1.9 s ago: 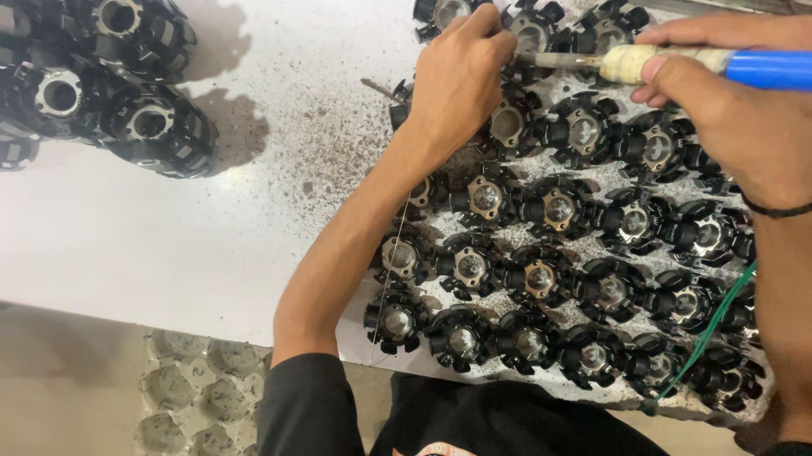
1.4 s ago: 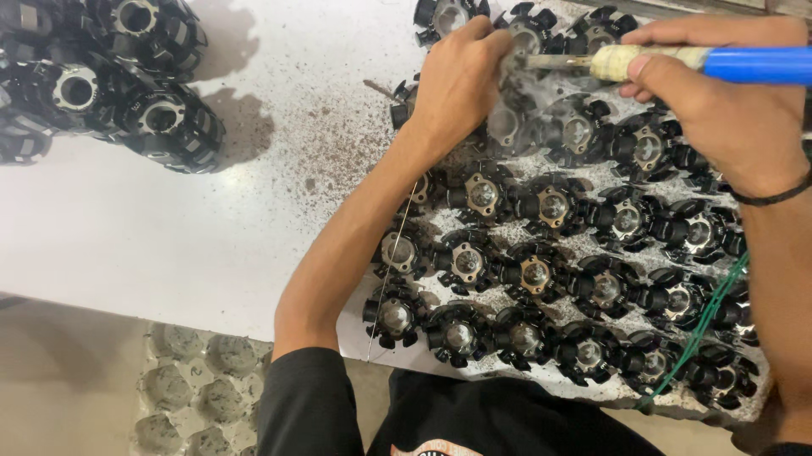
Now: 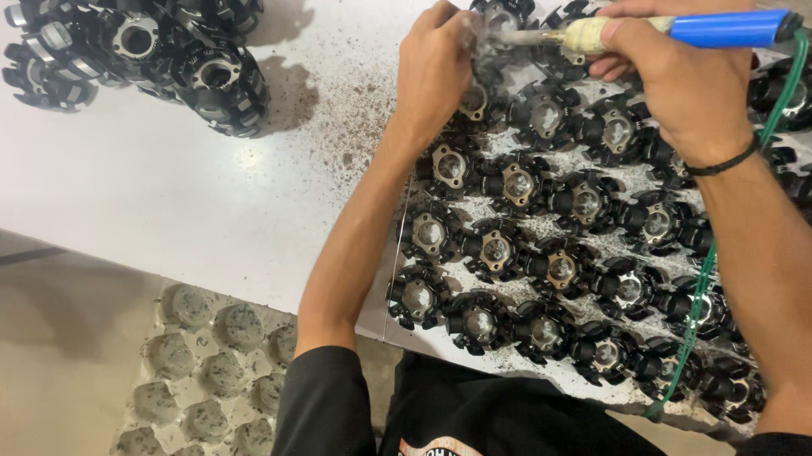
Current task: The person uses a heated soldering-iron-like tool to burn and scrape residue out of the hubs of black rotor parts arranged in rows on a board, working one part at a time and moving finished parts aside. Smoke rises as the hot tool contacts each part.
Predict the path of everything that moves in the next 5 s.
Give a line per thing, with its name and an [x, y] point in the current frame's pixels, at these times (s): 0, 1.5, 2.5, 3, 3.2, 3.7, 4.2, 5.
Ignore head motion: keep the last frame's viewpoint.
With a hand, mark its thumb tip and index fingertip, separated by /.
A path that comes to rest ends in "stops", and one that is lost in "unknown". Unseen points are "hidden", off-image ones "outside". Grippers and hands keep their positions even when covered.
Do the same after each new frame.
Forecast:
soldering iron with blue handle: [628, 33] [622, 134] [541, 229] [569, 301] [549, 316] [533, 326] [541, 320] [576, 349]
thin silver solder wire: [398, 247] [362, 291] [359, 365] hidden hidden hidden hidden hidden
left hand: [465, 35]/[474, 18] [406, 123]/[415, 112] [420, 189]/[432, 172] [391, 245]/[401, 234] [384, 257]/[399, 239] [397, 253]/[401, 242] [403, 257]/[409, 244] [389, 306]/[400, 294]
right hand: [616, 24]/[607, 13] [605, 130]/[593, 110] [519, 225]/[526, 197] [560, 296]/[560, 263] [541, 315]/[542, 283] [520, 326]/[519, 293] [523, 315]/[527, 282] [572, 347]/[570, 309]

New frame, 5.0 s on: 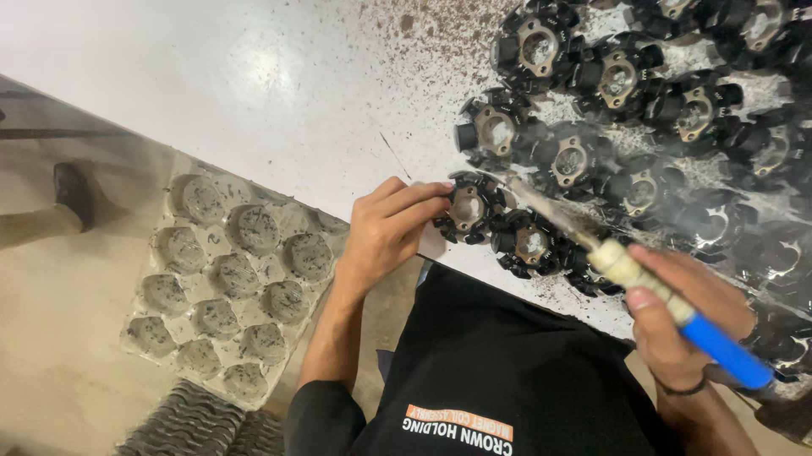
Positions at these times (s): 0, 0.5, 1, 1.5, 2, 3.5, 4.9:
soldering iron with blue handle: [641, 284] [582, 326] [544, 334] [605, 275] [569, 295] [571, 285] [599, 219]
left hand: [424, 216]/[441, 202] [414, 238]/[433, 216] [436, 240]/[447, 221] [405, 241]/[423, 219] [432, 235]/[437, 216] [428, 231]/[436, 210] [451, 156]/[457, 140]
right hand: [638, 281]/[642, 240] [570, 325]/[577, 290] [538, 330]/[543, 292] [608, 281]/[594, 251] [551, 294]/[555, 265] [555, 288]/[555, 256] [583, 227]/[587, 196]

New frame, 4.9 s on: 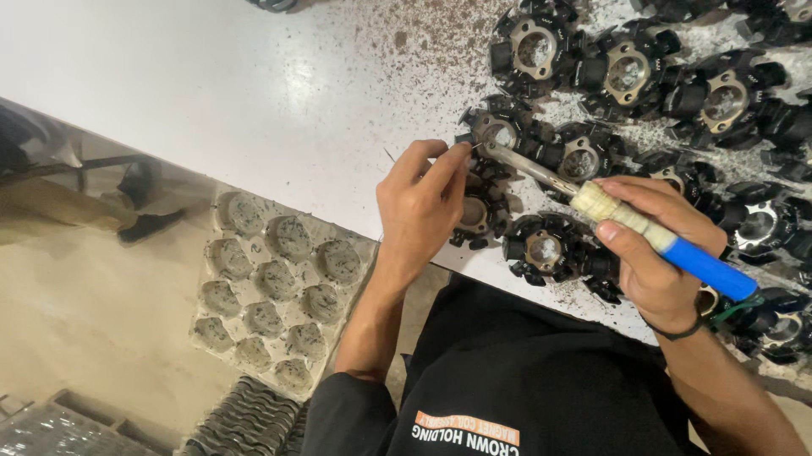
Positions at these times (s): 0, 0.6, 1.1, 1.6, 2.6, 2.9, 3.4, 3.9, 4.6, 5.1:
soldering iron with blue handle: [624, 220] [626, 218] [624, 217] [629, 216] [714, 102] [681, 121] [674, 122] [679, 123] [719, 106] [736, 6]
left hand: [460, 162]/[464, 147] [466, 163]/[473, 143] [460, 164]/[470, 145] [461, 169]/[470, 145] [442, 92]/[450, 63] [480, 80]/[496, 56] [485, 73]/[501, 54] [482, 78]/[501, 57] [494, 61]/[497, 52] unknown
right hand: [606, 230]/[610, 196] [608, 228]/[612, 195] [607, 230]/[609, 195] [613, 226]/[617, 193] [701, 91]/[679, 66] [653, 109]/[650, 88] [646, 107]/[638, 88] [656, 108]/[647, 88] [694, 94]/[687, 61] outside

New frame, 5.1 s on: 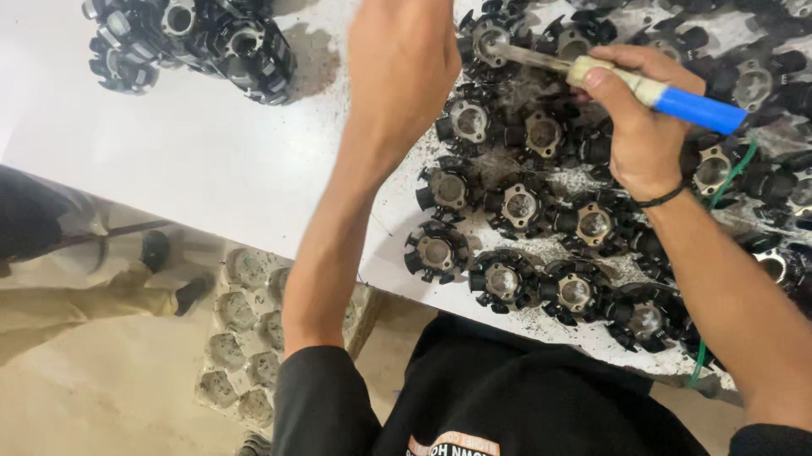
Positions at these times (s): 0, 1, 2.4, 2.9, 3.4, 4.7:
soldering iron with blue handle: [618, 82] [609, 88] outside [631, 3] outside [741, 17]
right hand: [598, 74]/[597, 57] [580, 84]/[584, 64] outside outside outside outside

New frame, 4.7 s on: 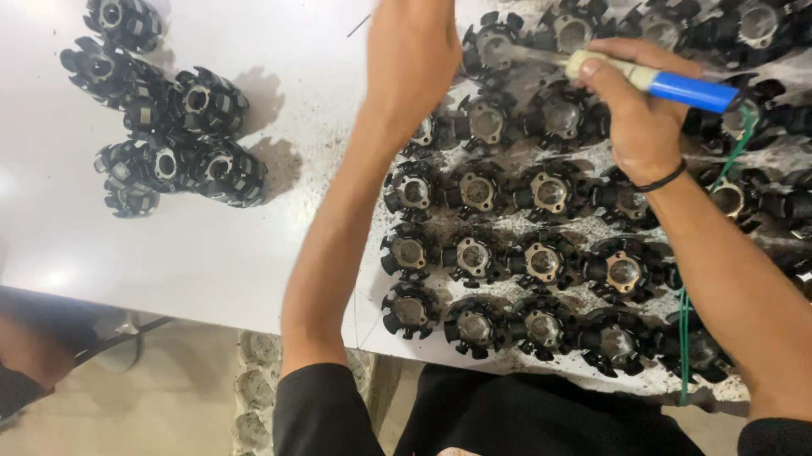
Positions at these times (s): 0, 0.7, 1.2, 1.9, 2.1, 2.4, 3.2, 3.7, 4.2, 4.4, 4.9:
soldering iron with blue handle: [612, 72] [604, 76] [603, 78] [605, 75] [608, 72] [618, 146] [601, 136] [603, 140] [601, 142] [604, 138] [610, 210]
thin silver solder wire: hidden [374, 322] [377, 328] [375, 332] [372, 333] [367, 347] [378, 356] [385, 362] [385, 361] [385, 360] hidden
right hand: [588, 60]/[589, 41] [579, 69]/[578, 49] [577, 73]/[577, 55] [581, 73]/[581, 54] [588, 63]/[590, 42] [595, 130]/[598, 112] [576, 140]/[572, 117] [581, 141]/[580, 117] [579, 145]/[579, 122] [583, 138]/[580, 113] [585, 210]/[585, 194]

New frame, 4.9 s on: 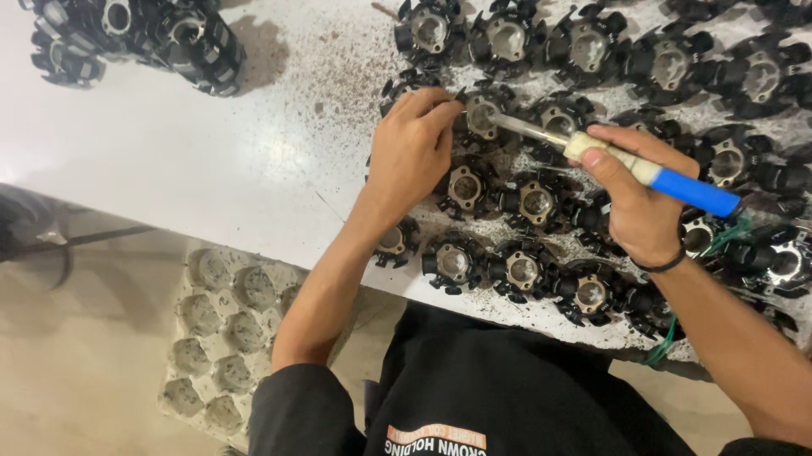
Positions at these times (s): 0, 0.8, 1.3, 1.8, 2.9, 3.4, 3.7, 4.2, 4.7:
soldering iron with blue handle: [613, 160] [599, 164] [607, 164] [607, 165] [589, 250] [593, 252] [588, 255] [588, 253] [586, 340]
left hand: [446, 122]/[457, 111] [451, 122]/[467, 111] [456, 125]/[463, 121] [457, 122]/[468, 109] [447, 204]/[450, 195] [442, 208]/[453, 192] [441, 212]/[452, 193] [448, 201]/[453, 189] [419, 273]/[429, 257]
right hand: [588, 157]/[591, 140] [573, 158]/[576, 139] [585, 159]/[592, 144] [582, 158]/[588, 143] [566, 239]/[572, 224] [567, 242]/[575, 229] [569, 244]/[580, 229] [569, 247]/[578, 226] [564, 330]/[566, 308]

